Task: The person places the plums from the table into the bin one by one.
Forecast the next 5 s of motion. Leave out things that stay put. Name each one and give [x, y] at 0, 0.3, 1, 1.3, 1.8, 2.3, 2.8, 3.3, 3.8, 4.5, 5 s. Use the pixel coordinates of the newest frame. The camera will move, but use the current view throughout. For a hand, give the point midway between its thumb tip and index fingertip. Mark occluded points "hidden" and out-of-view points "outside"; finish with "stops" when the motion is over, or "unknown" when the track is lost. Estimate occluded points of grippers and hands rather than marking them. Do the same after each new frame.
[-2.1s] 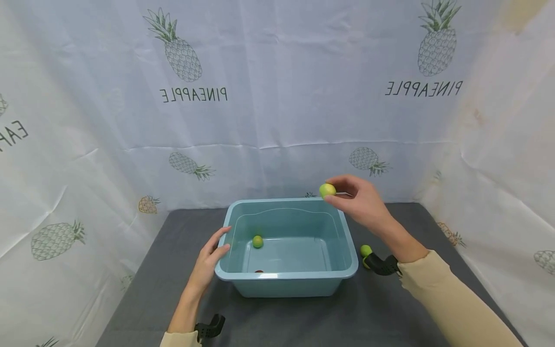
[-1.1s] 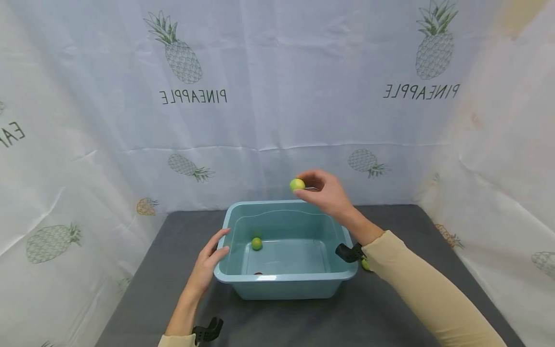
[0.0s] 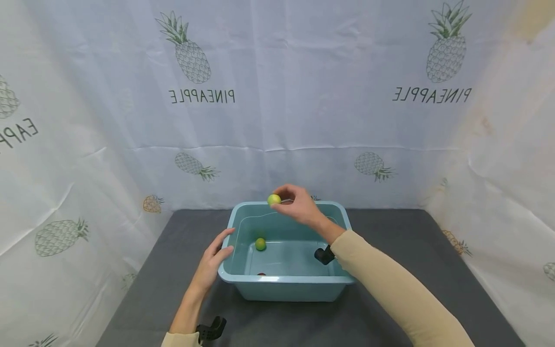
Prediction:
yellow-green plum: [274, 200] [270, 205] [264, 220] [263, 224] [261, 221] hidden hidden hidden hidden hidden hidden
right hand: [273, 202] [267, 208] [260, 224] [259, 227] [258, 223] [258, 213] [274, 194] [293, 183] [315, 193] [342, 214] [353, 226]

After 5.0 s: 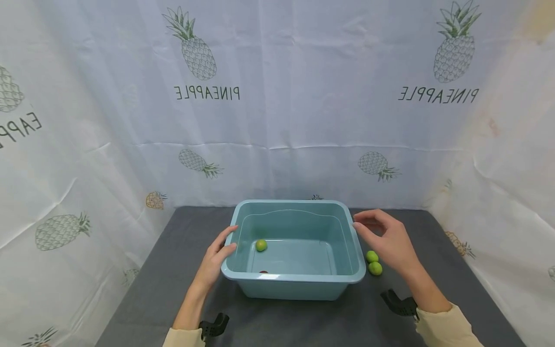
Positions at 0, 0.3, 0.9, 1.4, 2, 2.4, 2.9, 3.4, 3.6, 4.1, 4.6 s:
green plum: [376, 268] [376, 268] [376, 268] [376, 268] [376, 268] [374, 271] [375, 271] [373, 266] [373, 265] [371, 259] [371, 252]
right hand: [357, 225] [368, 232] [376, 247] [379, 258] [378, 270] [377, 273] [377, 273] [375, 269] [375, 267] [371, 260] [371, 253]

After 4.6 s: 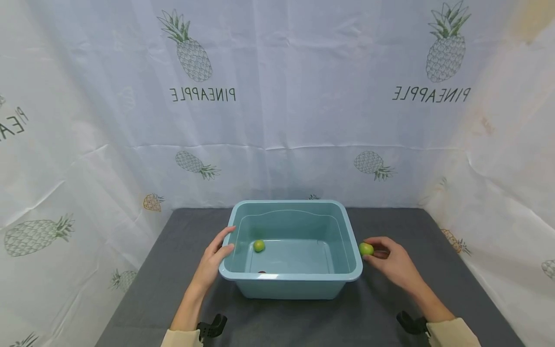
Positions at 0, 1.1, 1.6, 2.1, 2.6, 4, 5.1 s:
green plum: [366, 250] [364, 232] [359, 225] [344, 213] [322, 207] [285, 199] [272, 221]
right hand: [368, 252] [366, 234] [360, 228] [345, 216] [322, 210] [283, 202] [269, 224]

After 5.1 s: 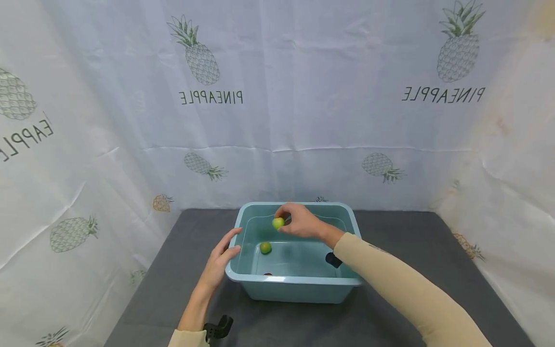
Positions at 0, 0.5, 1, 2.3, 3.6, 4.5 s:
green plum: [278, 223] [277, 233] [279, 239] [265, 258] stops
right hand: [276, 226] [275, 238] [275, 245] [294, 211] [356, 228] [377, 240]

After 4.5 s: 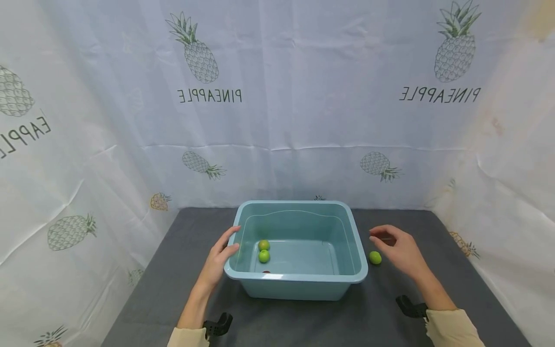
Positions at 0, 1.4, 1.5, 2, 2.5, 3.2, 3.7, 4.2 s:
yellow-green plum: [375, 257] [377, 260] [377, 260] [377, 259] [375, 257] [373, 250] [372, 249] [371, 245]
right hand: [374, 238] [378, 260] [378, 261] [378, 262] [376, 258] [374, 252] [373, 250] [370, 246]

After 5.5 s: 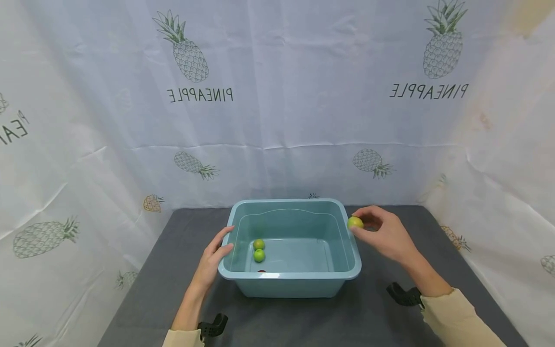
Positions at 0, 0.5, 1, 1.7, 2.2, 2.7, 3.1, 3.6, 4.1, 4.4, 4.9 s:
yellow-green plum: [355, 224] [347, 213] [335, 205] [318, 191] [303, 188] [289, 187] [282, 195] [275, 209] [272, 219] [271, 226] [271, 231]
right hand: [355, 225] [347, 214] [334, 205] [317, 192] [301, 188] [287, 188] [279, 196] [272, 211] [268, 222] [267, 229] [266, 234]

